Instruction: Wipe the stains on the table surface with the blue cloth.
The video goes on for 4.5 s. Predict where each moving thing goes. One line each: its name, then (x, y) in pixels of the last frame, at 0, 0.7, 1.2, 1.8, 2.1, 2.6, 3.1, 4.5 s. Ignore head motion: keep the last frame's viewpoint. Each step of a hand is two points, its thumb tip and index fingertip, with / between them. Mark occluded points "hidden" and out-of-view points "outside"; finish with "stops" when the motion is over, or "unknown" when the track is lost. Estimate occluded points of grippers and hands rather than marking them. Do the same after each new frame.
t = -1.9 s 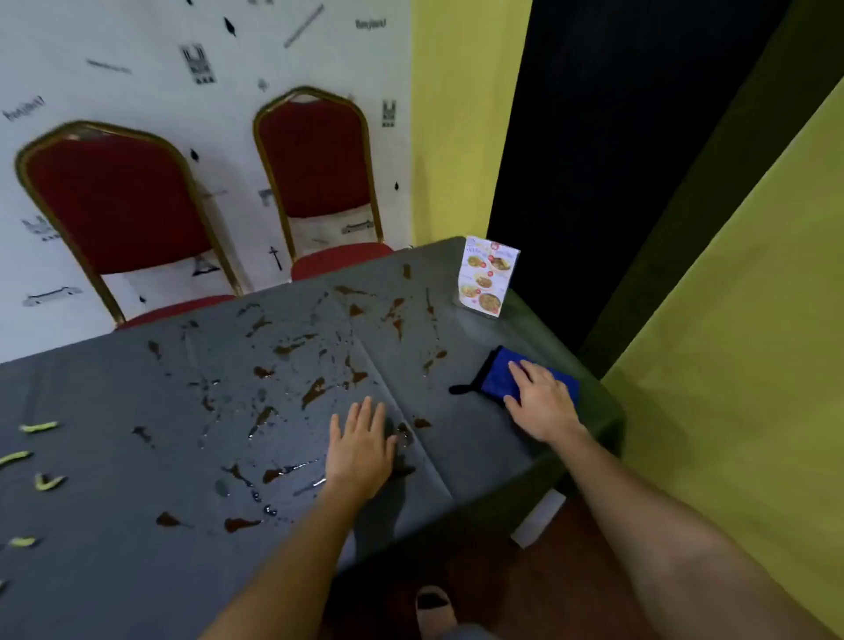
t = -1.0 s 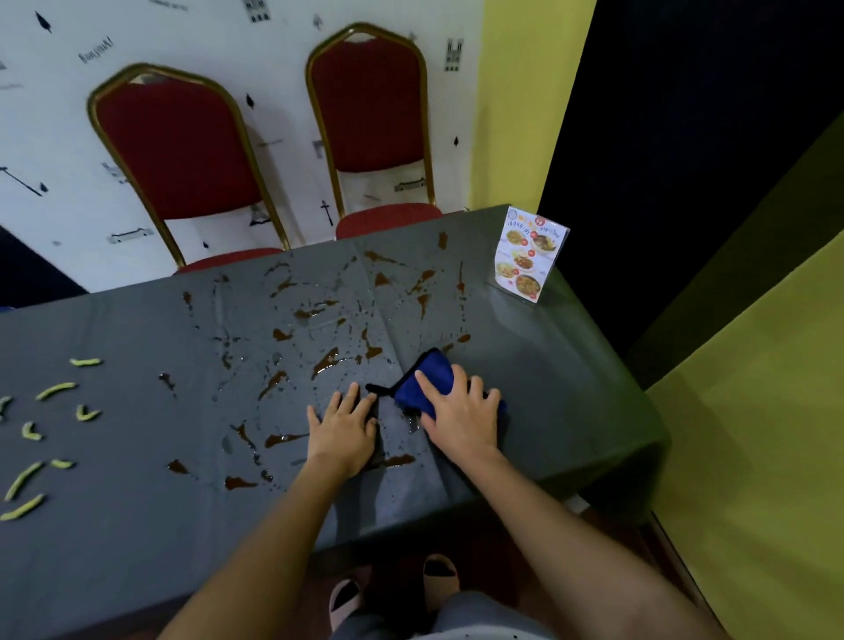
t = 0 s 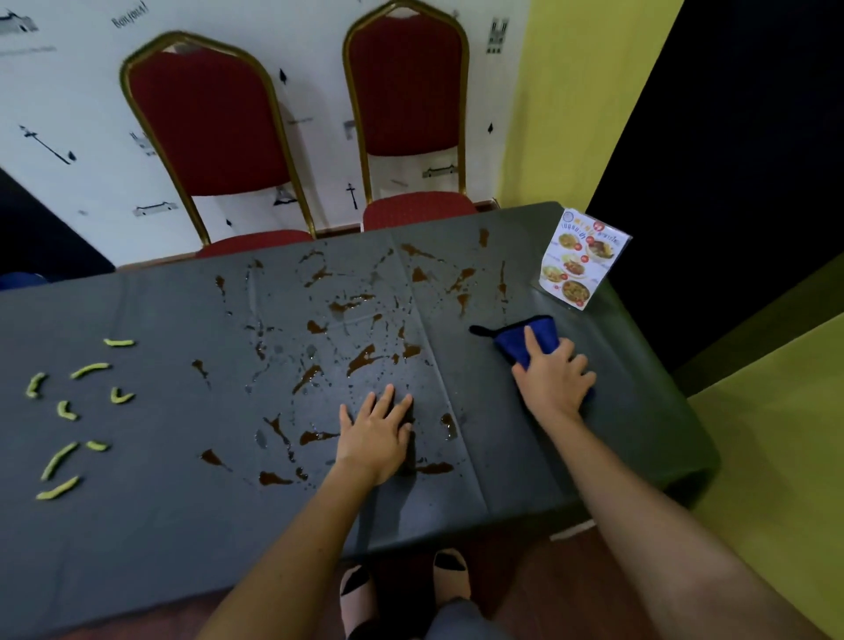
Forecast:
blue cloth with black trim: (535, 354) (496, 380) (429, 405) (452, 415) (448, 421) (421, 420) (457, 404) (399, 421)
left hand: (408, 417)/(408, 387) (341, 423)/(340, 393) (343, 426)/(339, 392) (348, 431)/(342, 391) (342, 431)/(340, 393) (253, 462)/(246, 429) (181, 503)/(162, 475) (205, 499)/(163, 466)
right hand: (514, 364)/(536, 328) (475, 391)/(491, 354) (409, 421)/(425, 379) (426, 425)/(455, 390) (431, 436)/(446, 394) (397, 433)/(421, 393) (433, 408)/(462, 375) (382, 439)/(389, 393)

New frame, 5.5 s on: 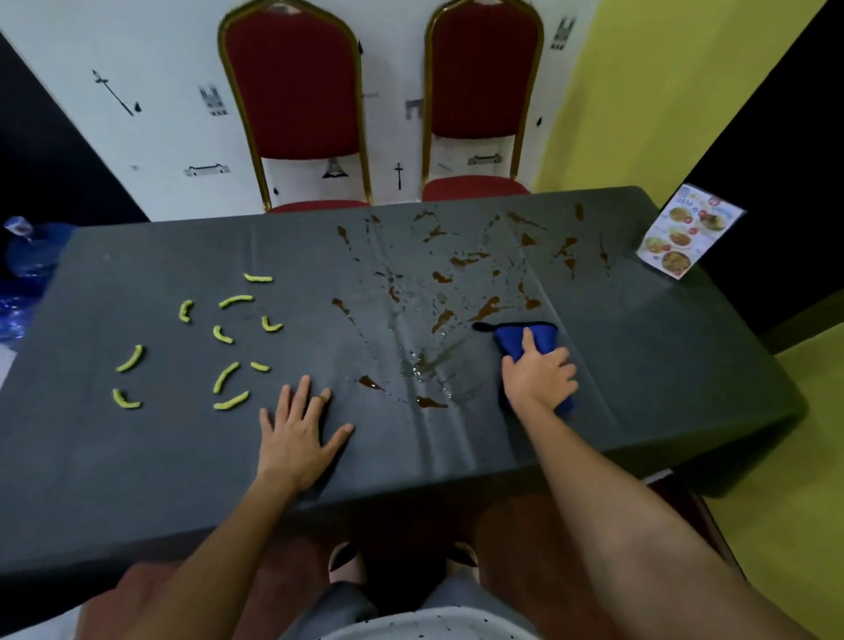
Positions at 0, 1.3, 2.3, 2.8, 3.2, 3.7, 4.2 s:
blue cloth with black trim: (531, 356) (425, 393) (383, 333) (378, 349) (365, 395) (355, 392) (438, 377)
left hand: (349, 423)/(326, 391) (358, 441)/(298, 394) (367, 446)/(295, 404) (319, 462)/(251, 427) (318, 460)/(258, 440) (278, 468)/(257, 439) (298, 452)/(301, 425)
right hand: (507, 357)/(532, 330) (402, 423)/(387, 380) (357, 348)/(356, 309) (369, 370)/(354, 332) (359, 421)/(331, 385) (341, 411)/(327, 371) (420, 385)/(425, 347)

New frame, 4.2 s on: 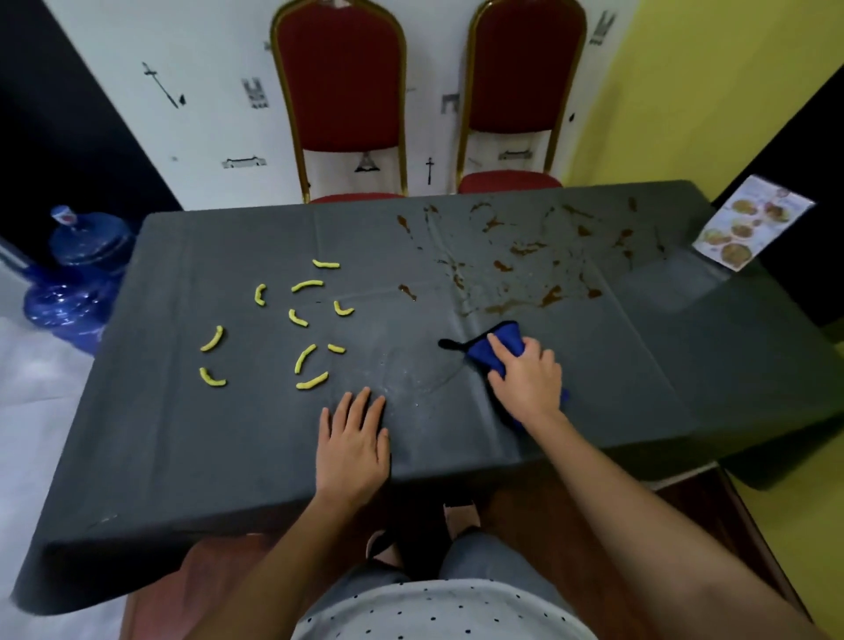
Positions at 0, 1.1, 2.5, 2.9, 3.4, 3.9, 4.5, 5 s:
blue cloth with black trim: (509, 362) (573, 321) (496, 326) (476, 274) (460, 272) (424, 281) (424, 280) (477, 284)
left hand: (383, 429)/(377, 406) (451, 358)/(424, 328) (425, 344)/(389, 319) (430, 345)/(390, 317) (431, 347)/(383, 319) stops
right hand: (492, 369)/(495, 332) (557, 329)/(558, 296) (484, 344)/(474, 305) (461, 286)/(458, 253) (447, 282)/(443, 251) (411, 299)/(401, 260) (409, 295)/(405, 257) (458, 298)/(461, 260)

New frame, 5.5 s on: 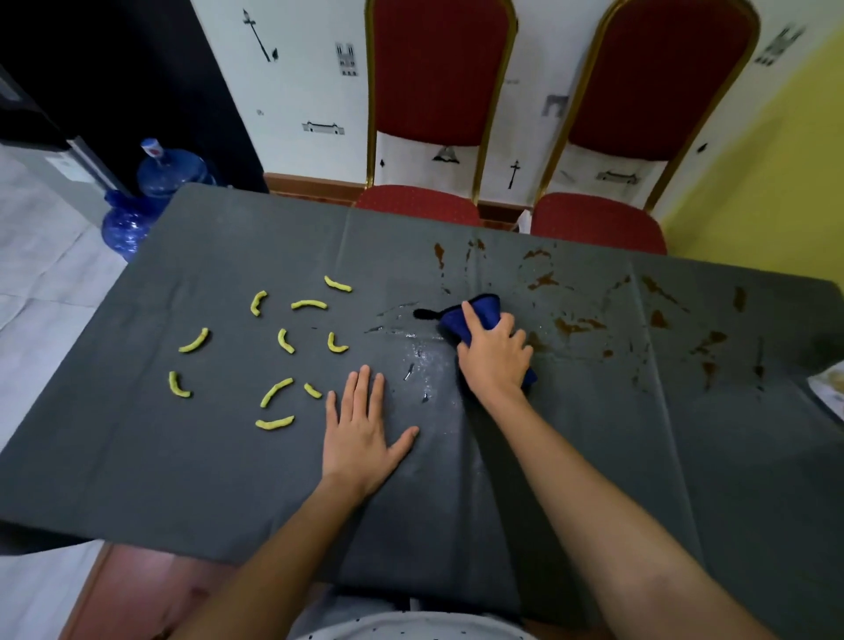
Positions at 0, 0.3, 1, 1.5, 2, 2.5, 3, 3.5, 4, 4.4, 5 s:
blue cloth with black trim: (483, 334) (461, 361) (423, 345) (432, 318) (465, 340) (478, 322) (512, 298) (487, 257) (435, 243) (561, 251) (524, 271)
left hand: (413, 423)/(375, 374) (413, 423)/(375, 374) (400, 433)/(362, 394) (389, 443)/(352, 400) (419, 428)/(393, 381) (426, 348)/(401, 312) (427, 326)/(400, 291) (427, 328)/(400, 295) (427, 329)/(401, 300) (428, 328)/(401, 298) (498, 360)/(475, 314)
right hand: (459, 343)/(473, 302) (439, 374)/(448, 328) (399, 351)/(409, 308) (410, 321)/(420, 285) (443, 341)/(453, 302) (458, 320)/(472, 286) (491, 294)/(508, 264) (469, 257)/(476, 226) (416, 242)/(422, 212) (543, 246)/(558, 221) (507, 269)/(516, 238)

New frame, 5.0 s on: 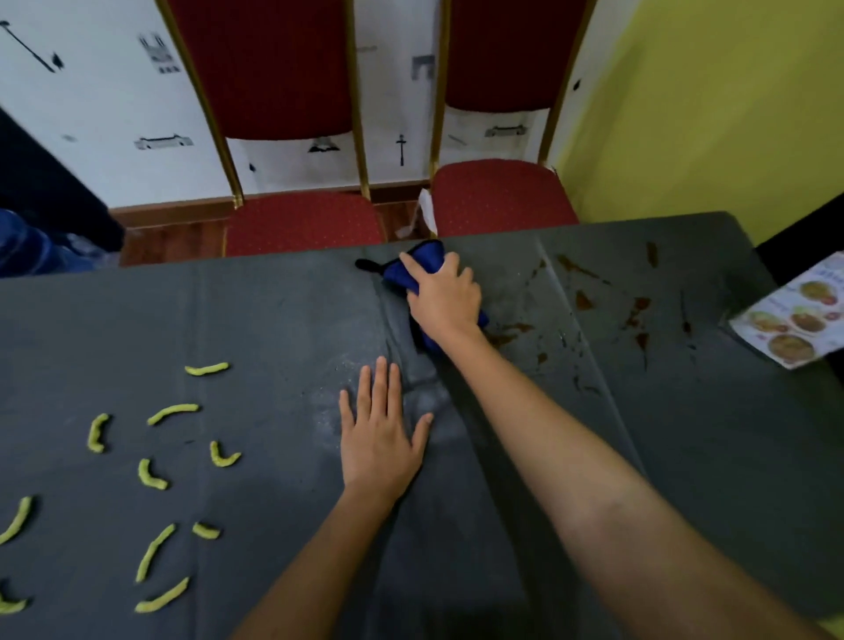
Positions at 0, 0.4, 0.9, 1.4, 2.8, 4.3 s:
blue cloth with black trim: (431, 286) (540, 282) (479, 340) (544, 350) (706, 354) (660, 254)
left hand: (427, 409)/(387, 361) (429, 409)/(389, 361) (428, 411)/(391, 363) (430, 410)/(393, 358) (526, 400)/(500, 354) (527, 335)/(496, 298)
right hand: (411, 289)/(412, 250) (518, 279)/(533, 249) (458, 346)/(462, 303) (523, 346)/(541, 309) (682, 346)/(701, 316) (639, 248)/(654, 224)

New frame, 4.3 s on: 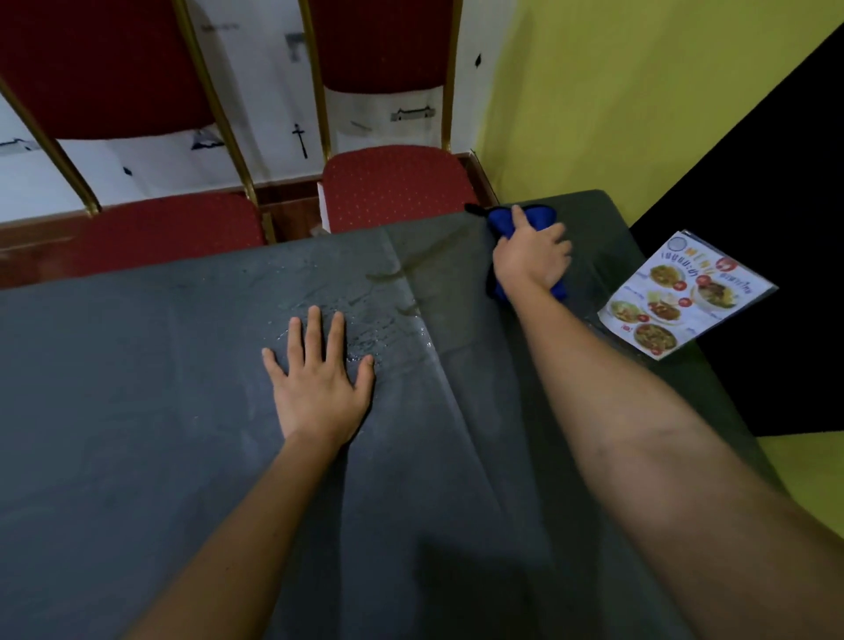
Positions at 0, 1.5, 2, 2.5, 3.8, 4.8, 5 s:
blue cloth with black trim: (526, 243) (535, 273) (507, 234) (346, 268) (457, 345) (225, 478) (316, 459)
left hand: (365, 354)/(333, 312) (366, 354)/(334, 313) (363, 352)/(331, 310) (272, 426)/(244, 379) (255, 487)/(230, 425) outside/(143, 583) outside/(108, 621)
right hand: (503, 238)/(518, 209) (514, 267)/(527, 235) (490, 229)/(507, 203) (321, 271)/(316, 229) (431, 345)/(449, 304) (199, 498)/(191, 442) (290, 468)/(285, 415)

